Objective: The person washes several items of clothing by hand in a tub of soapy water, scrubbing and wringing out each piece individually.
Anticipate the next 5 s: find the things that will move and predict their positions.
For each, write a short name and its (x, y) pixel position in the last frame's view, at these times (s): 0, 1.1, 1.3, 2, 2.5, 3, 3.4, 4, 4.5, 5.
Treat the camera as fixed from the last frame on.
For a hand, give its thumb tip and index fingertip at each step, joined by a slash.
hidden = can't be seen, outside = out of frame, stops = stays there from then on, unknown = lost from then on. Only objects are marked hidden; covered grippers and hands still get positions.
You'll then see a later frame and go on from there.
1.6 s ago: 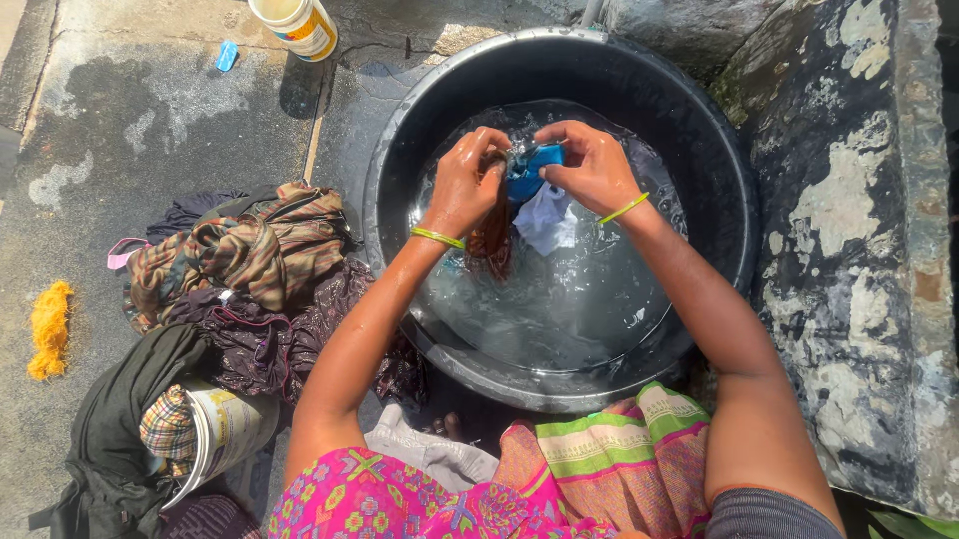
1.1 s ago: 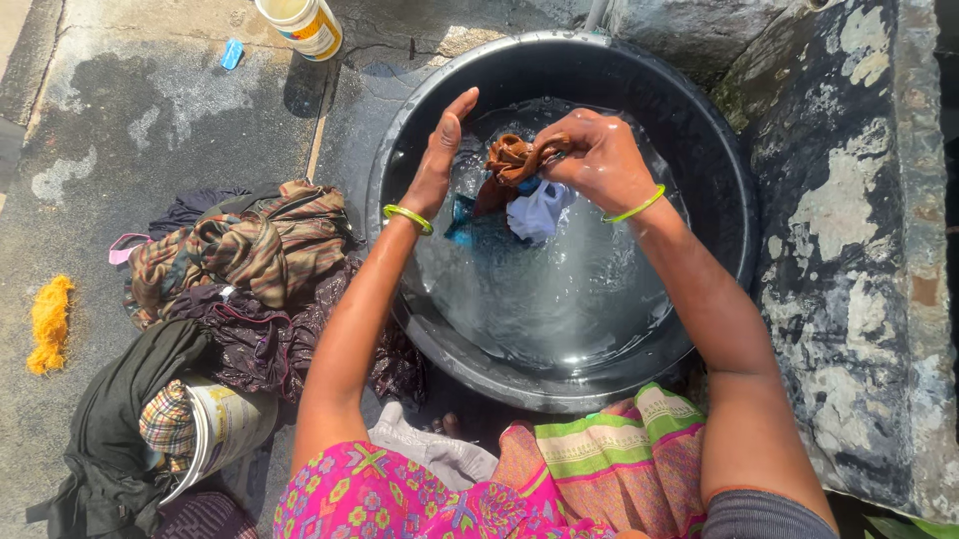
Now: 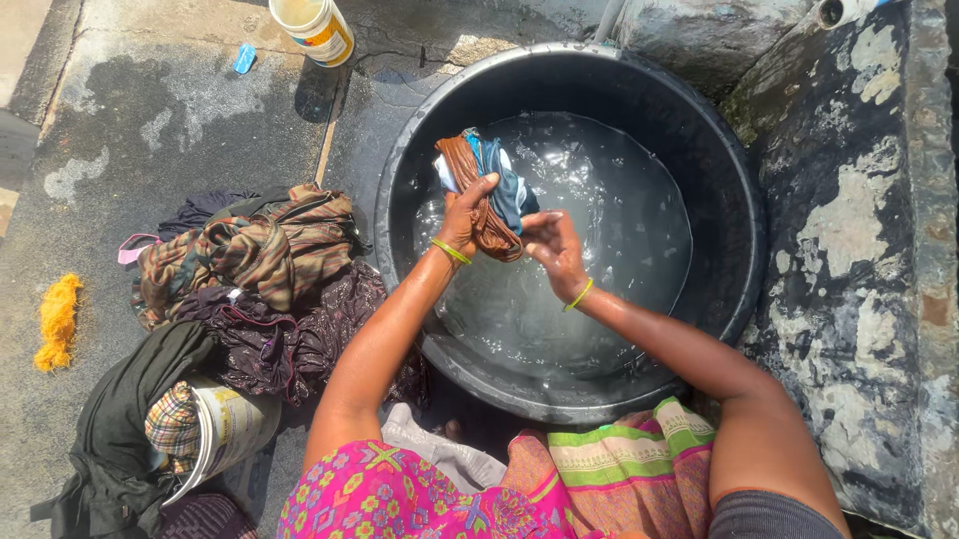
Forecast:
bundle of blue, brown and white cloths: (487, 192) (540, 228) (552, 213) (555, 219) (547, 246) (535, 235) (377, 201) (73, 420) (134, 433) (129, 434)
left hand: (489, 176)/(482, 170) (565, 239)/(546, 211) (571, 250)/(530, 168) (536, 219)/(564, 215) (565, 257)/(521, 198) (559, 239)/(543, 212) (395, 242)/(360, 206) (139, 432)/(33, 456) (153, 472)/(100, 472) (249, 400)/(228, 385)
right hand: (530, 248)/(534, 221) (524, 197)/(537, 188) (542, 161)/(551, 160) (593, 175)/(568, 110) (535, 205)/(534, 126) (526, 185)/(533, 129) (490, 216)/(482, 165) (469, 263)/(462, 241) (463, 290)/(456, 275) (461, 286)/(453, 274)

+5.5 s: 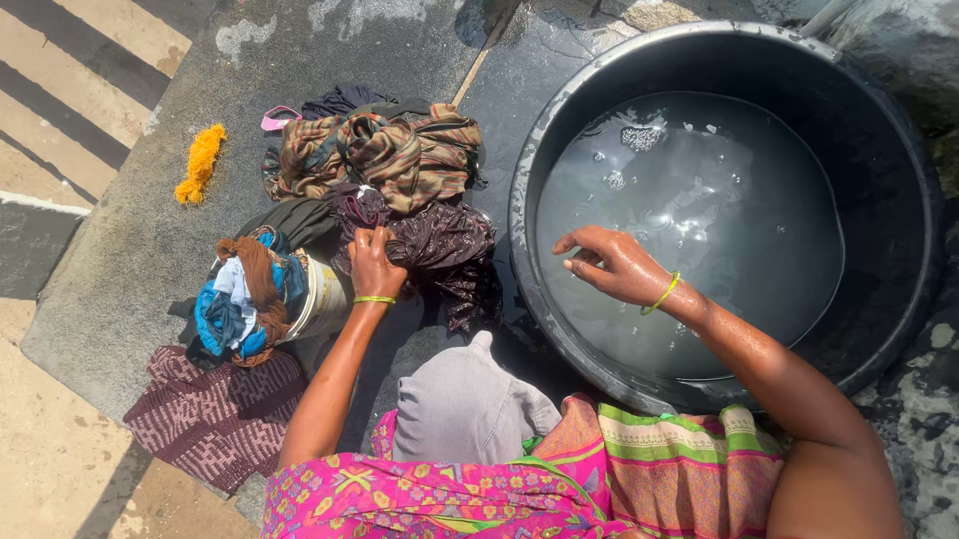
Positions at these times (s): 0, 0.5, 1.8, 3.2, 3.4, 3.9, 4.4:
dark purple patterned garment: (427, 247) (427, 190) (724, 143) (757, 172) (663, 113) (633, 112) (770, 147)
left hand: (386, 262)/(390, 240) (428, 190)/(361, 162) (637, 202)/(684, 146) (592, 124)/(609, 84) (695, 31)/outside outside (621, 2)/outside
right hand: (569, 266)/(560, 251) (478, 254)/(489, 166) (676, 208)/(719, 168) outside (703, 198)/(724, 139) (831, 157)/(840, 89) unknown

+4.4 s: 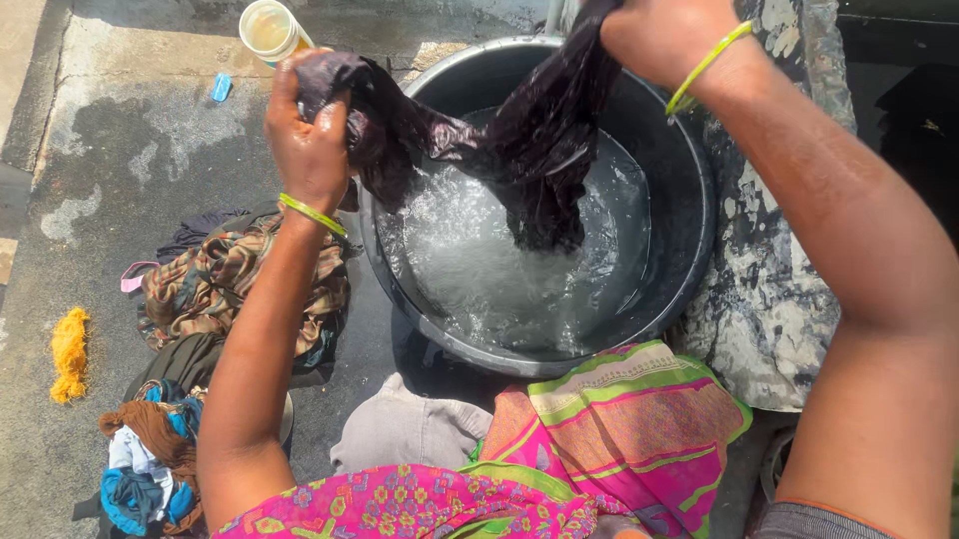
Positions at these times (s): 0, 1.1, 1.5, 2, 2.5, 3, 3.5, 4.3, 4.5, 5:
dark purple patterned garment: (494, 147) (489, 210) (488, 223) (448, 159) (394, 131) (500, 150) (535, 208) (564, 198) (558, 196) (536, 188)
left hand: (338, 97)/(327, 63) (483, 253)/(495, 226) (451, 213)/(455, 181) (395, 111)/(400, 63) (248, 15)/outside (415, 178)/(395, 149) (485, 250)/(464, 204) (511, 280)/(513, 239) (510, 284)/(523, 240) (541, 208)/(500, 159)

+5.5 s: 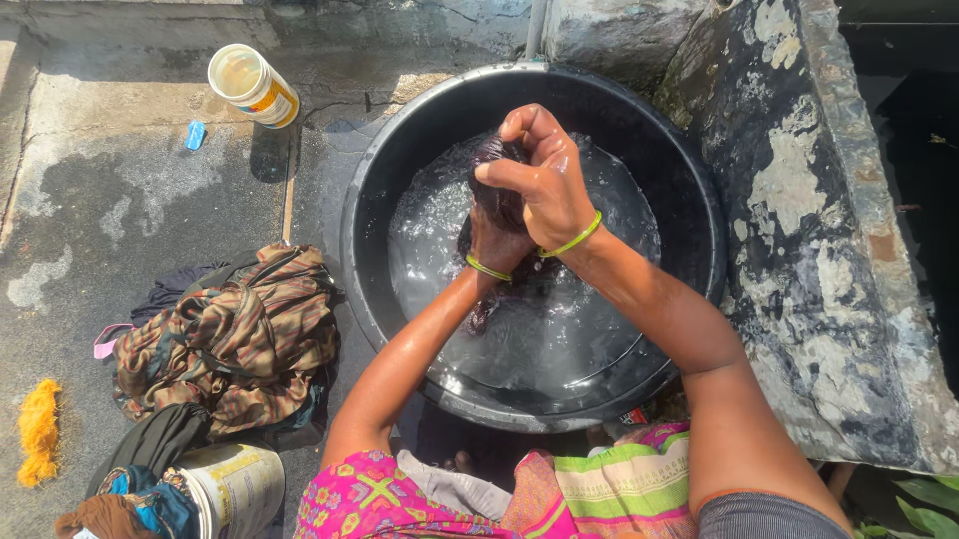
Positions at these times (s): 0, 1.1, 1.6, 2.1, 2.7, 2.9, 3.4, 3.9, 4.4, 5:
dark purple patterned garment: (502, 210) (505, 276) (485, 266) (487, 253) (488, 225) (465, 226) (450, 235) (465, 233) (465, 215) (445, 241)
left hand: (557, 221)/(519, 170) (529, 268)/(530, 226) (491, 229)/(478, 169) (478, 203)/(492, 173) (515, 224)/(465, 184) (476, 196)/(446, 160) (471, 191)/(458, 171) (466, 209)/(467, 201) (426, 229)/(471, 187) (459, 202)/(474, 196)
right hand: (487, 172)/(502, 135) (534, 164)/(527, 161) (547, 202)/(548, 189) (508, 252)/(510, 246) (510, 264)/(510, 258) (481, 313)/(473, 293) (523, 232)/(457, 250) (515, 199)/(513, 199) (556, 161)/(514, 159) (501, 172)/(466, 186)

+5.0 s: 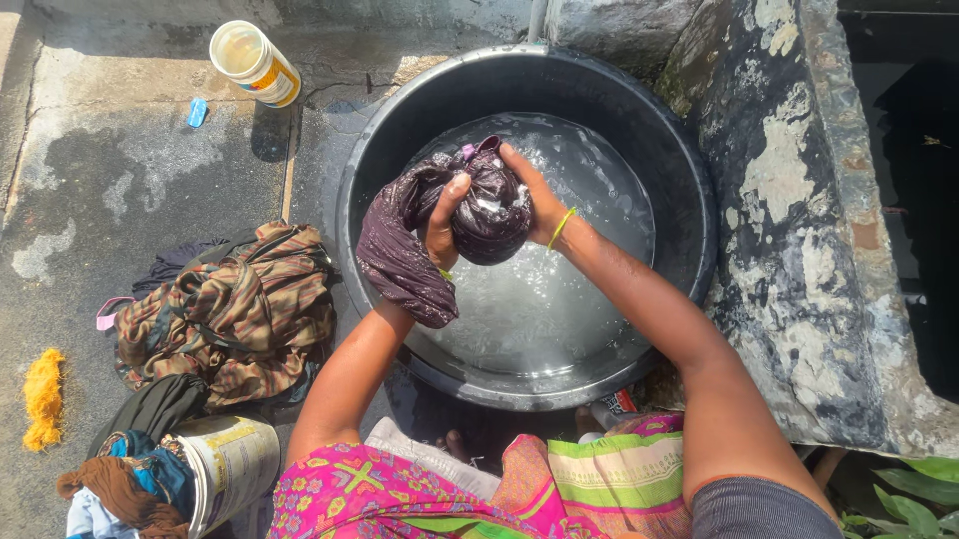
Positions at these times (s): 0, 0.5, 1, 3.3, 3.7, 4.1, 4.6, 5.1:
dark purple patterned garment: (450, 217) (452, 211) (483, 239) hidden hidden hidden hidden hidden
left hand: (465, 175)/(481, 170) (459, 170)/(424, 144) (525, 235)/(496, 194) (397, 231)/(363, 181) (406, 222)/(363, 174) (358, 208)/(346, 199) (332, 333)/(279, 269) (271, 315)/(232, 297)
right hand: (509, 149)/(473, 163) (517, 179)/(524, 142) (527, 154)/(509, 148) unknown

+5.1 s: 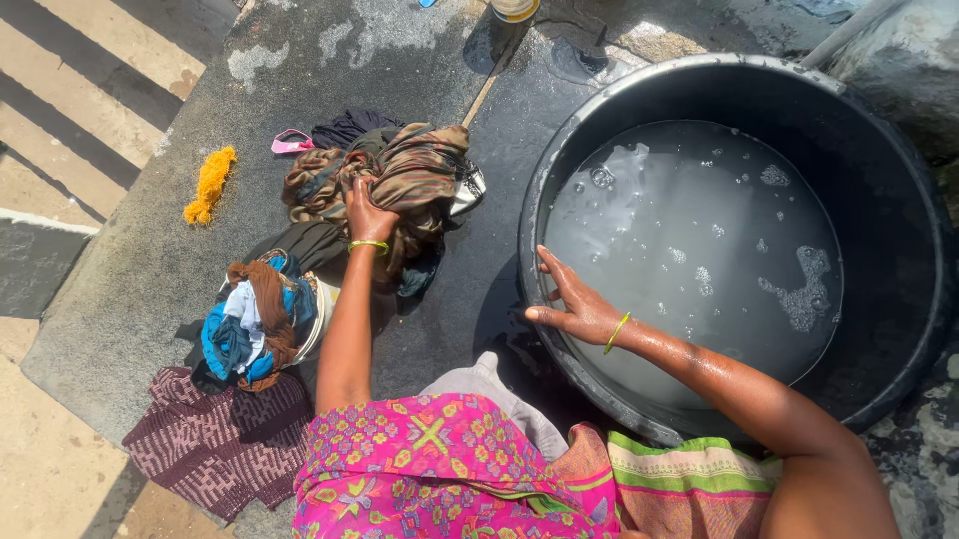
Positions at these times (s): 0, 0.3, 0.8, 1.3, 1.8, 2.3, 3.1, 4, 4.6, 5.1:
brown plaid cloth: (382, 192) (399, 150) (720, 209) (632, 250) (588, 257) (545, 226) (662, 246) (620, 275) (705, 238) (651, 254)
left hand: (395, 211)/(373, 179) (381, 176)/(351, 135) (701, 197)/(678, 7) (481, 255)/(473, 178) (494, 272)/(474, 249) (495, 191)/(495, 157) (610, 210)/(619, 197) (621, 231)/(635, 215) (620, 206)/(609, 194) (558, 290)/(589, 257)
right hand: (529, 315)/(543, 248) (529, 315)/(542, 246) (851, 156)/(820, 98) (659, 253)/(686, 186) (603, 263)/(627, 228) (642, 237)/(649, 217) (674, 280)/(671, 262) (647, 262)/(654, 251) (692, 214)/(669, 208) (640, 271)/(640, 261)

